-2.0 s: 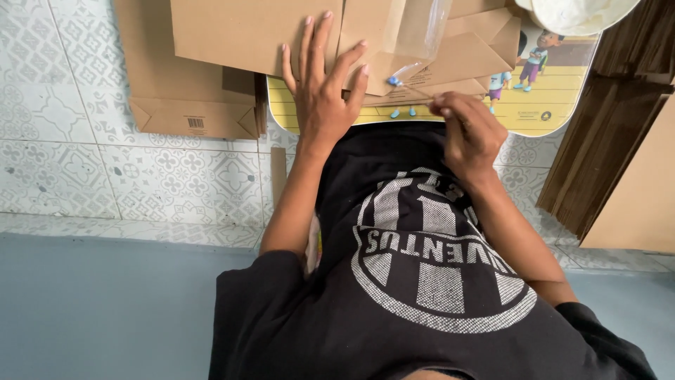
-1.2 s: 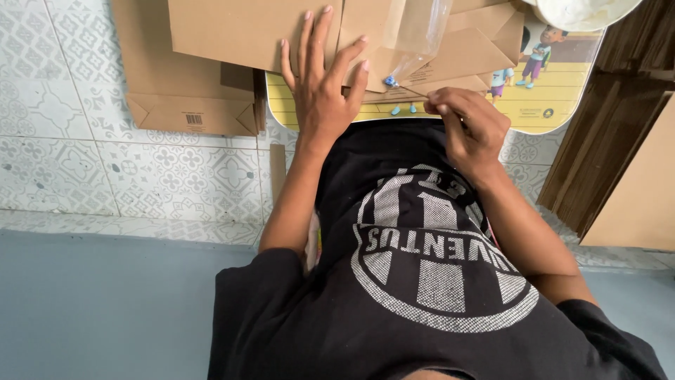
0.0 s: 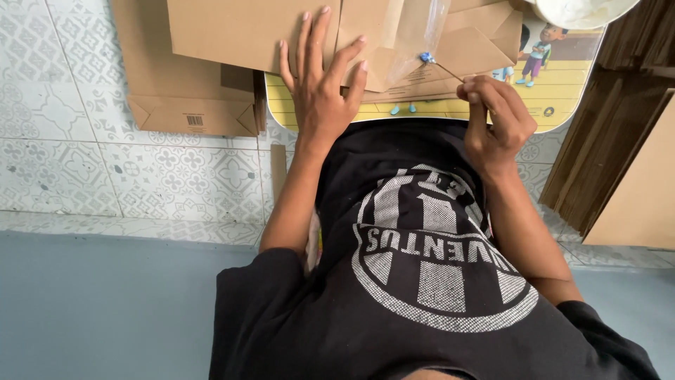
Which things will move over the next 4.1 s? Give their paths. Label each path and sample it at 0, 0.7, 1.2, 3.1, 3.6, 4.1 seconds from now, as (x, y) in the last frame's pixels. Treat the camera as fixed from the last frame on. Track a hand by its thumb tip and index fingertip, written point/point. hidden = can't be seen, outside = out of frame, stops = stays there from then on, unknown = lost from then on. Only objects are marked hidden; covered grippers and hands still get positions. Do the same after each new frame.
blue-tipped wooden glue applicator: (450, 73) (621, 7) (641, 9) (614, 30) stops
brown paper bag: (306, 30) (310, 22) (384, 29) (390, 27) (404, 23) (396, 29)
left hand: (364, 65)/(365, 41) (356, 35)/outside (342, 64)/(379, 40) outside (378, 26)/outside (329, 31)/outside
right hand: (472, 89)/(468, 87) (628, 33)/(625, 14) (644, 24)/(648, 10) outside unknown

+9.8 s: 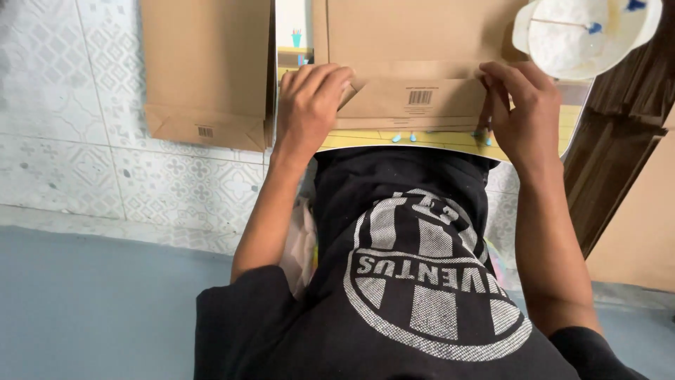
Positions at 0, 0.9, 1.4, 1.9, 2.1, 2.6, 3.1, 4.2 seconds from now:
blue-tipped wooden glue applicator: (562, 23) (562, 23) (562, 23) (562, 23) (562, 23) (562, 23) (535, 49) hidden
brown paper bag: (413, 53) (411, 63) (403, 63) stops
white glue bowl with handles: (583, 30) (583, 30) (583, 30) (548, 21) (521, 63) stops
left hand: (344, 84)/(347, 74) (354, 121)/(340, 59) (346, 108)/(335, 59) (347, 108)/(335, 60) (345, 107)/(336, 60) (344, 106)/(336, 60) (346, 107)/(336, 60) (350, 99)/(329, 54)
right hand: (485, 86)/(482, 67) (457, 131)/(467, 70) (531, 53)/(526, 48) (469, 64)/outside (467, 89)/(491, 46) (513, 93)/(526, 86) (554, 61)/(569, 50) (608, 42)/(600, 48)

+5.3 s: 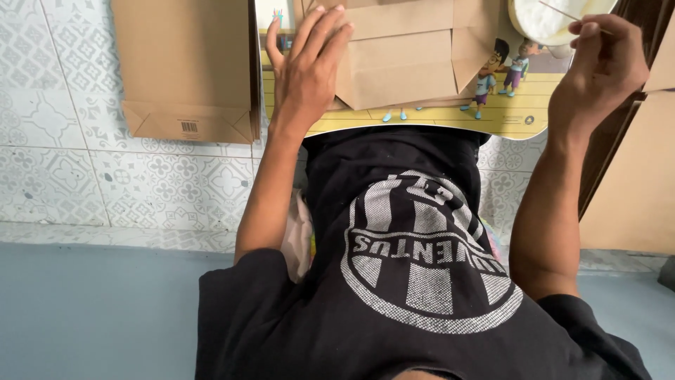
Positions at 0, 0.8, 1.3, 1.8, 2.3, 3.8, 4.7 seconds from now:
blue-tipped wooden glue applicator: (564, 13) (630, 17) (468, 77) (414, 103) (448, 109) (433, 103) (463, 96)
left hand: (339, 47)/(350, 25) (364, 84)/(360, 34) (362, 76)/(357, 35) (363, 75)/(361, 37) (365, 76)/(360, 37) (356, 69)/(358, 37) (355, 69)/(357, 36)
right hand: (590, 21)/(586, 20) (668, 42)/(656, 26) (532, 87)/(528, 87) (476, 108)/(475, 103) (483, 119)/(482, 122) (452, 121)/(447, 118) (484, 119)/(478, 114)

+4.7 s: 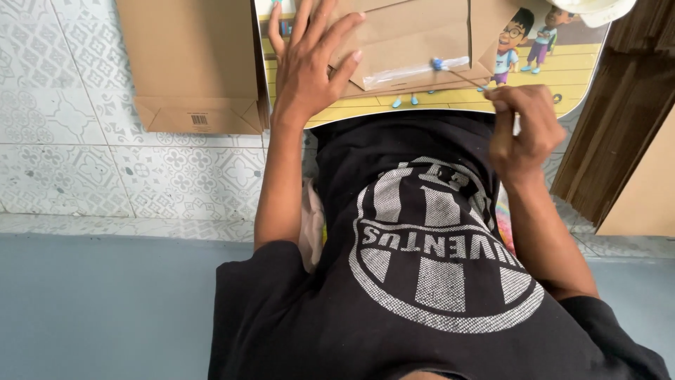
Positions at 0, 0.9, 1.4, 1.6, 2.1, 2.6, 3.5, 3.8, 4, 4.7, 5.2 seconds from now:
blue-tipped wooden glue applicator: (465, 79) (492, 81) (414, 83) (482, 74) (411, 89) outside outside outside outside outside outside
brown paper bag: (411, 15) (413, 20) (410, 26) (409, 29) (410, 23) outside outside outside outside outside outside
left hand: (360, 51)/(361, 15) (361, 51)/(362, 13) (357, 51)/(358, 15) (358, 49)/(359, 13) (358, 47)/(343, 2) (334, 19)/outside (343, 14)/outside (342, 16)/outside (341, 16)/outside (342, 18)/outside (337, 23)/outside
right hand: (502, 100)/(495, 95) (525, 103)/(518, 97) (446, 99)/(438, 95) (515, 91)/(505, 87) (437, 103)/(430, 100) (444, 6)/(436, 2) outside outside outside outside outside

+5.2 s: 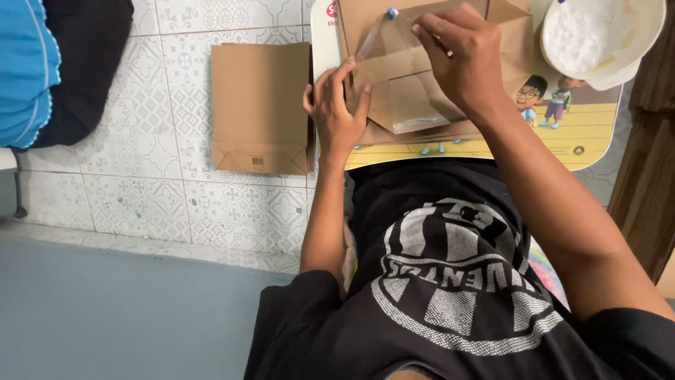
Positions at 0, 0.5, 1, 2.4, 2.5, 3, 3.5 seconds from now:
blue-tipped wooden glue applicator: (417, 25) hidden hidden (413, 38) (458, 30) hidden hidden
brown paper bag: (422, 55) (413, 58) (410, 63) (410, 54) (425, 47) (428, 32) (426, 28)
left hand: (369, 90)/(352, 66) (363, 90)/(346, 67) (361, 93)/(345, 71) (356, 90)/(356, 59) (385, 78)/(407, 40) (430, 68)/(434, 14) (429, 65)/outside

